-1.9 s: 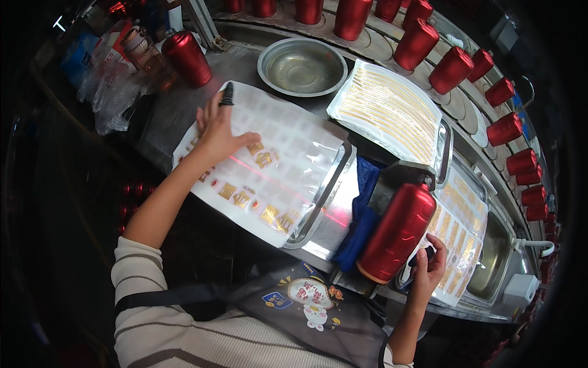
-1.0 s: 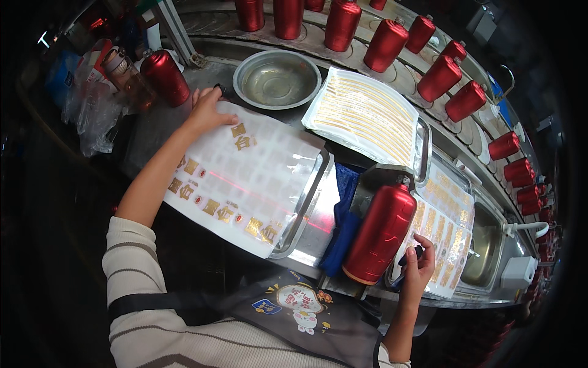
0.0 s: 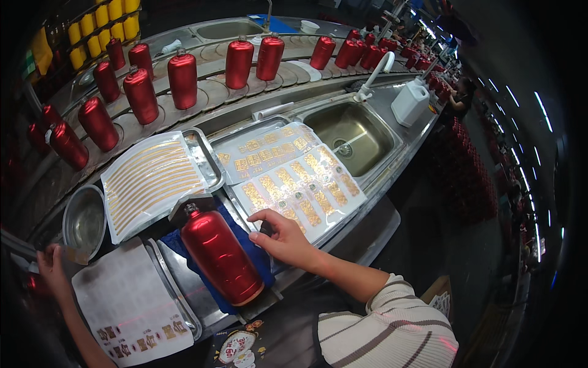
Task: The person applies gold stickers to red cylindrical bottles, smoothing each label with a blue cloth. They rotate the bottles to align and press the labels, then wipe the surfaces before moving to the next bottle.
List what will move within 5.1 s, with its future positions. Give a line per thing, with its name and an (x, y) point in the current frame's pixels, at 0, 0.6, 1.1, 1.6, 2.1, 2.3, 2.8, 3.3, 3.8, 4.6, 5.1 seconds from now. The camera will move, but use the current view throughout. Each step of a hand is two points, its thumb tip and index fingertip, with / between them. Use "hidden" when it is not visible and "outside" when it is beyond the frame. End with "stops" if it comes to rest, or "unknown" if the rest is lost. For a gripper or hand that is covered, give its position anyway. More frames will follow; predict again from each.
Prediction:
gold character decal: (75, 256) (85, 228) (97, 263) (215, 294) (216, 257) (219, 257) (218, 252) stops
small blue squeegee: (266, 230) (273, 239) (272, 256) (271, 275) (260, 255) (258, 256) (252, 258) (250, 257) (249, 258) (242, 251) (243, 250)
left hand: (57, 246)/(54, 243) (69, 212)/(65, 204) (82, 264)/(77, 257) (196, 282)/(182, 252) (198, 226)/(192, 207) (197, 224)/(189, 206) (226, 271)/(194, 245) (226, 269)/(194, 246) (228, 270)/(197, 246) (228, 269)/(200, 250) (228, 268)/(203, 251)
right hand: (254, 235)/(252, 220) (258, 247)/(256, 229) (255, 293)/(235, 244) (262, 283)/(231, 247) (233, 266)/(232, 221) (234, 263)/(232, 221) (229, 260)/(205, 227) (226, 260)/(202, 229) (225, 261)/(200, 232) (204, 225)/(205, 204) (208, 218)/(206, 201)

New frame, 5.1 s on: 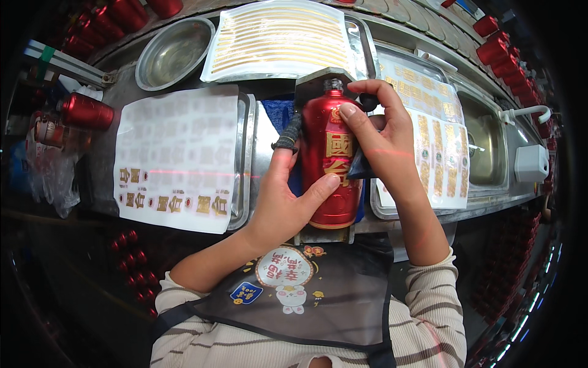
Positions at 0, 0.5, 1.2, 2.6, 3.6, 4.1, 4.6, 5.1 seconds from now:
small blue squeegee: (361, 167) (365, 171) (364, 167) hidden (360, 204) (367, 181) (388, 171) (364, 111)
left hand: (334, 176)/(312, 140) (329, 113)/(318, 97) (332, 103)/(316, 100) (332, 172)/(304, 150) (345, 151)/(317, 133) (342, 123)/(316, 110) (344, 132)/(313, 114) (331, 174)/(302, 156)
right hand: (348, 110)/(354, 91) (351, 117)/(356, 100) (345, 112)/(351, 98) (345, 171)/(365, 120) (349, 158)/(367, 118) (351, 123)/(364, 100) (382, 166)/(394, 137) (363, 102)/(369, 86)

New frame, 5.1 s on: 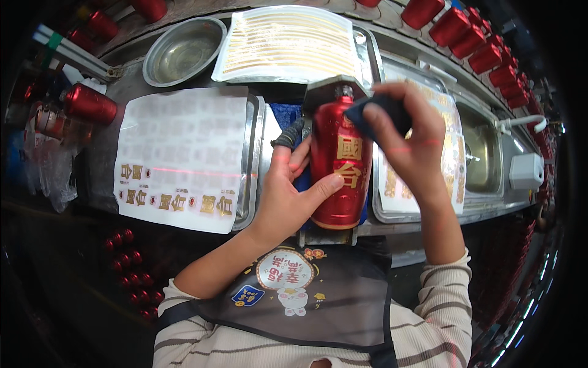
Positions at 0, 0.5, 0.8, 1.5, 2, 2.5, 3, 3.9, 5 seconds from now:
small blue squeegee: (373, 116) (332, 213) (346, 224) (386, 193) (364, 211) (360, 221) (357, 224) (344, 120) (395, 153)
left hand: (340, 176)/(310, 159) (303, 160)/(292, 131) (330, 167)/(308, 135) (341, 186)/(336, 165) (315, 197)/(312, 176) (327, 193)/(324, 169) (333, 159)/(315, 145) (320, 218)/(320, 190) (330, 177)/(304, 139)
right hand: (372, 108)/(379, 92) (338, 223)/(337, 217) (354, 216)/(360, 203) (390, 168)/(390, 168) (360, 170)/(372, 157) (354, 177)/(371, 161) (353, 182)/(370, 165) (356, 127)/(349, 122) (401, 146)/(404, 135)

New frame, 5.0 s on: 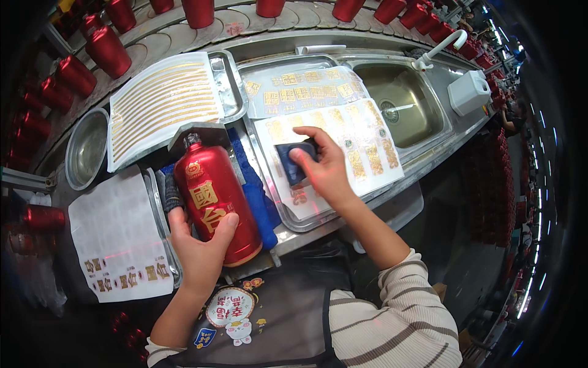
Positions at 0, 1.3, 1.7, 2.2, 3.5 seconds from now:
gold band decal with green emblem: (298, 189) (400, 125) (383, 118) (238, 243) (241, 232)
small blue squeegee: (294, 160) (419, 142) (432, 128) (317, 241) (305, 235)
left hand: (228, 217)/(195, 192) (157, 225)/(156, 209) (271, 145)/(270, 130) (208, 248)/(204, 218) (210, 232)/(197, 234)
right hand: (296, 151)/(296, 137) (405, 129)/(409, 126) (387, 110)/(390, 103) (272, 231)/(282, 222) (261, 214)/(271, 211)

